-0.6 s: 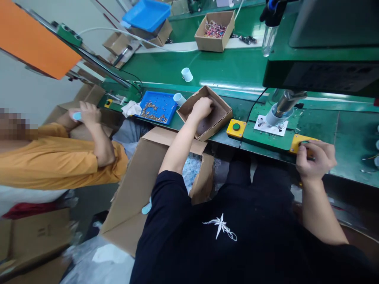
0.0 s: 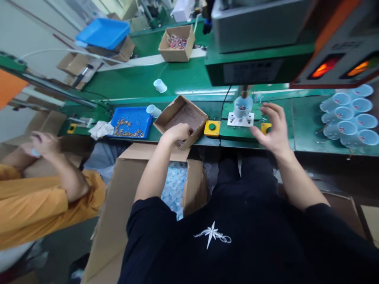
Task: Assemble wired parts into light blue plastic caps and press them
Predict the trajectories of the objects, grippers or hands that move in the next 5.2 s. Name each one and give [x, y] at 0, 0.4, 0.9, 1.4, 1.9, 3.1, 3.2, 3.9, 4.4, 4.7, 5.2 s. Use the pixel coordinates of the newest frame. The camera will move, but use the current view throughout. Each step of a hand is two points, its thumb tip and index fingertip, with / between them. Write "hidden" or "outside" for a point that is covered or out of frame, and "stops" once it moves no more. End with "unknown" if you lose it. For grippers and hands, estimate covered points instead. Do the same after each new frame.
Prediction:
light blue plastic cap: [342, 129] [342, 129] [342, 129] [342, 129] [345, 140] [243, 107] stops
left hand: [186, 138]/[190, 137] [194, 135]/[197, 137] [191, 136]/[193, 139] [192, 132]/[195, 135] [195, 131]/[199, 132] [200, 122]/[201, 123] [209, 126]/[211, 126] [216, 127]/[215, 130] [231, 111]/[232, 111] [243, 106]/[239, 108] [246, 105]/[240, 106]
right hand: [249, 126]/[256, 111] [233, 115]/[236, 102] unknown

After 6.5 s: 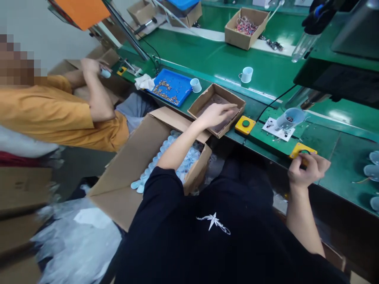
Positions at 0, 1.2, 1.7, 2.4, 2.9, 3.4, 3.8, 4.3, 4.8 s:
light blue plastic cap: outside outside outside outside [296, 128] [289, 123] stops
left hand: [233, 113]/[239, 109] [226, 128]/[229, 125] [232, 121]/[234, 124] [232, 120]/[232, 121] [233, 115]/[235, 116] [234, 110]/[237, 109] [237, 111]/[236, 114] [237, 110]/[238, 110] [248, 128]/[246, 129]
right hand: [297, 157]/[297, 157] [297, 145]/[300, 139] unknown

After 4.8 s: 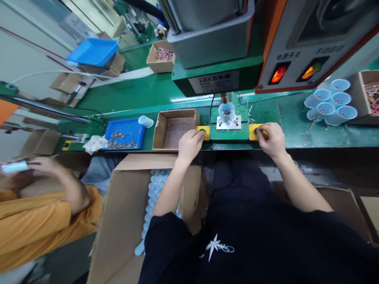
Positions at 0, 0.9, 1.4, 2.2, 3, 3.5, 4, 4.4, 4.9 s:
light blue plastic cap: [322, 111] [322, 111] [322, 111] [322, 111] [322, 111] [322, 111] [322, 111] [328, 116] [307, 112]
left hand: [203, 135]/[205, 135] [223, 109]/[217, 112] [228, 112]/[225, 109] [205, 134]/[206, 135] [190, 140]/[190, 141] [190, 131]/[189, 132] stops

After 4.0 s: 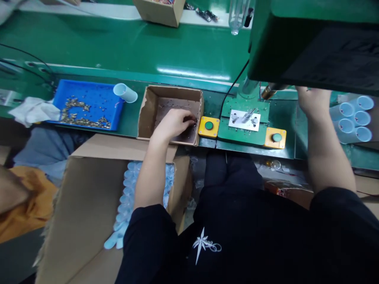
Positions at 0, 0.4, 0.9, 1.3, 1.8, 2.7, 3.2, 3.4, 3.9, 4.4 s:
light blue plastic cap: [342, 127] [344, 133] [324, 124] [308, 113] [258, 112] [251, 111] stops
left hand: [191, 122]/[194, 122] [191, 121]/[194, 122] [191, 122]/[194, 122] [191, 122]/[194, 123] [192, 122]/[195, 123] [190, 118]/[193, 118] [213, 127]/[213, 127] [213, 125]/[212, 126] [246, 111]/[240, 112] [257, 109]/[249, 108]
right hand: [302, 85]/[310, 81] [331, 140]/[344, 137] [310, 124]/[322, 121] [275, 126]/[286, 123] [243, 116]/[259, 96] [247, 129]/[256, 113] [270, 144]/[270, 143] [271, 137]/[268, 138] [266, 144]/[265, 143] [266, 145]/[266, 144]

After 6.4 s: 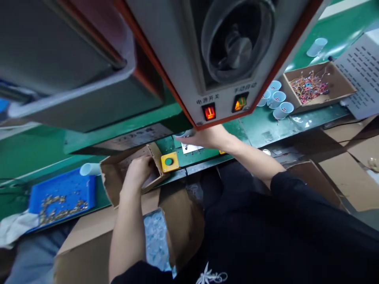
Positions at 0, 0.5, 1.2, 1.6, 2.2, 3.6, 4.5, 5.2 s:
light blue plastic cap: [284, 110] [284, 110] [197, 127] [191, 129] [190, 134] [189, 135] stops
left hand: [153, 165]/[156, 164] [156, 164]/[157, 165] [147, 159]/[148, 159] [148, 156]/[152, 153] [146, 157]/[151, 153] [149, 155]/[153, 156] [171, 139]/[174, 137] [186, 133]/[181, 134]

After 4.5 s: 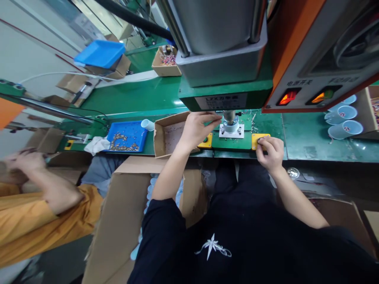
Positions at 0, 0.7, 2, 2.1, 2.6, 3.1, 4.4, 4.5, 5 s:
light blue plastic cap: [346, 129] [346, 129] [346, 129] [346, 129] [346, 129] hidden [231, 122] stops
left hand: [219, 120]/[220, 120] [232, 120]/[227, 119] [192, 139]/[195, 139] [191, 139]/[195, 139] [191, 139]/[195, 139] [190, 140]/[192, 141] [193, 132]/[196, 132] [200, 136]/[202, 136] [208, 135]/[208, 137]
right hand: [259, 146]/[258, 143] [260, 146]/[258, 145] [258, 143]/[257, 142] [249, 135]/[251, 130] [241, 109]/[246, 105] unknown

